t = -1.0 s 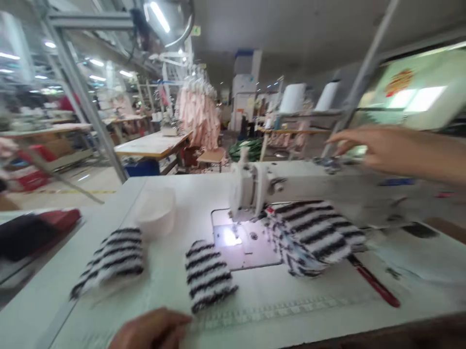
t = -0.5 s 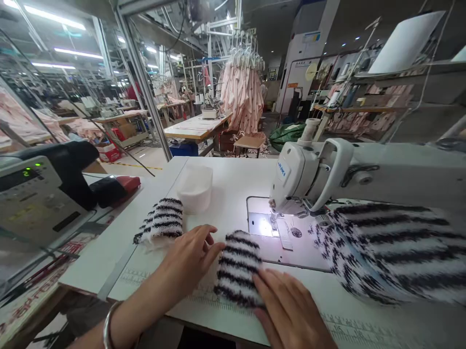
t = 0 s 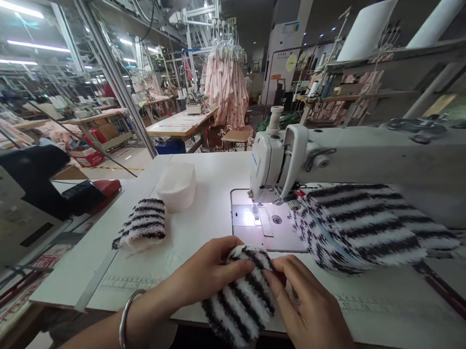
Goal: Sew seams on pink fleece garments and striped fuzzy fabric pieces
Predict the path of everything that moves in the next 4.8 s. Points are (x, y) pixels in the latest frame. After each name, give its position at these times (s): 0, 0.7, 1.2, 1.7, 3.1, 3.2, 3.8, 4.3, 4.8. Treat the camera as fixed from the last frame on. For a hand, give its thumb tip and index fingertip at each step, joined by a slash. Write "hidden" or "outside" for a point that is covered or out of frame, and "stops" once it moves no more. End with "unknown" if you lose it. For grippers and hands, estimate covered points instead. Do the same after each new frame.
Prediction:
black-and-white striped fuzzy fabric piece: (240, 296) (238, 292) (247, 303) (256, 327) (254, 334) (255, 335) (255, 335) (247, 320) (241, 310)
red-handled thread snips: (444, 289) (444, 289) (448, 279) hidden (321, 331) (320, 330) (311, 324) (448, 333) outside
left hand: (253, 263)/(249, 267) (257, 264)/(248, 274) (265, 265)/(255, 281) (279, 283)/(266, 299) (270, 294)/(261, 306) (270, 293)/(261, 306) (268, 294)/(261, 305) (262, 282)/(250, 296) (252, 274)/(248, 280)
right hand: (272, 272)/(268, 278) (294, 295)/(296, 306) (437, 291)/(408, 266) unknown

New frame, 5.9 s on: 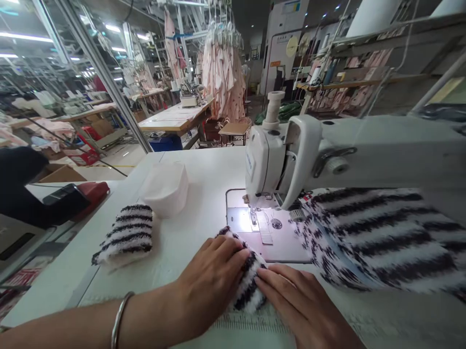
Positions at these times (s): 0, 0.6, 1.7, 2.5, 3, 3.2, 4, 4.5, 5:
black-and-white striped fuzzy fabric piece: (244, 271) (240, 223) (242, 219) (242, 215) (241, 213) (239, 212) (241, 223) (245, 226) (239, 227)
left hand: (241, 267)/(254, 256) (235, 220)/(246, 218) (235, 212)/(240, 216) (244, 222)/(249, 229) (242, 226)/(250, 230) (244, 225)/(252, 227) (242, 227)/(246, 231) (241, 231)/(247, 231) (236, 231)/(244, 233)
right hand: (285, 305)/(256, 280) (266, 258)/(245, 236) (269, 250)/(245, 232) (245, 264)/(235, 237) (250, 259)/(242, 233) (262, 260)/(246, 233) (266, 265)/(248, 234) (276, 251)/(253, 233) (282, 258)/(251, 231)

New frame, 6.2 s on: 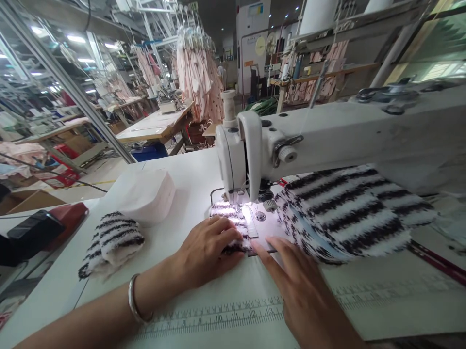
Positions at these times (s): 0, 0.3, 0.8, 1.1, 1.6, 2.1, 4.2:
black-and-white striped fuzzy fabric piece: (230, 225) (229, 224) (228, 225) (230, 225) (225, 209) (219, 196) (210, 328)
left hand: (240, 250)/(242, 242) (237, 250)/(241, 250) (233, 261)/(241, 256) (239, 260)/(249, 256) (233, 238)/(245, 236) (226, 221)/(235, 215) outside/(218, 318)
right hand: (290, 272)/(254, 243) (295, 278)/(255, 246) (275, 282)/(242, 247) (278, 279)/(249, 250) (264, 242)/(241, 226) (276, 255)/(244, 231) (196, 248)/(201, 255)

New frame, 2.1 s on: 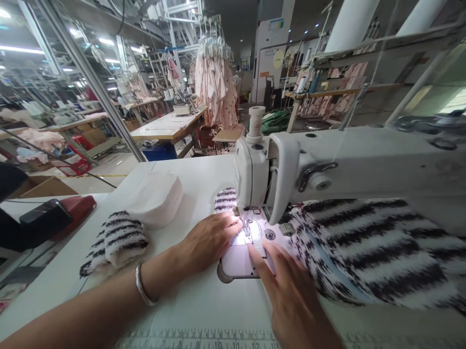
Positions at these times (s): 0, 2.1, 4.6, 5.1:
black-and-white striped fuzzy fabric piece: (226, 206) outside (83, 246) (83, 246)
left hand: (233, 235)/(242, 229) outside (140, 173)/(149, 184) outside/(344, 344)
right hand: (285, 281)/(251, 248) (203, 266)/(206, 273) unknown

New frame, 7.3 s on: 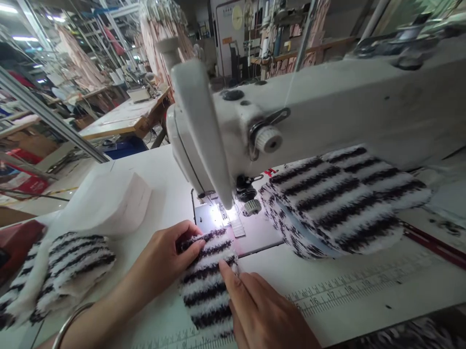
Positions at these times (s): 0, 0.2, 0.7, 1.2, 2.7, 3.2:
black-and-white striped fuzzy fabric piece: (210, 279) (210, 277) (215, 274) (213, 255) (216, 253) (214, 246)
left hand: (204, 240)/(199, 244) (203, 239)/(200, 244) (205, 271)/(222, 246) (200, 234)/(210, 217) (212, 245)/(225, 227) (209, 240)/(223, 221)
right hand: (245, 294)/(221, 264) (244, 290)/(222, 258) (242, 276)/(219, 248) (250, 250)/(224, 229) (250, 263)/(221, 243) (248, 260)/(220, 237)

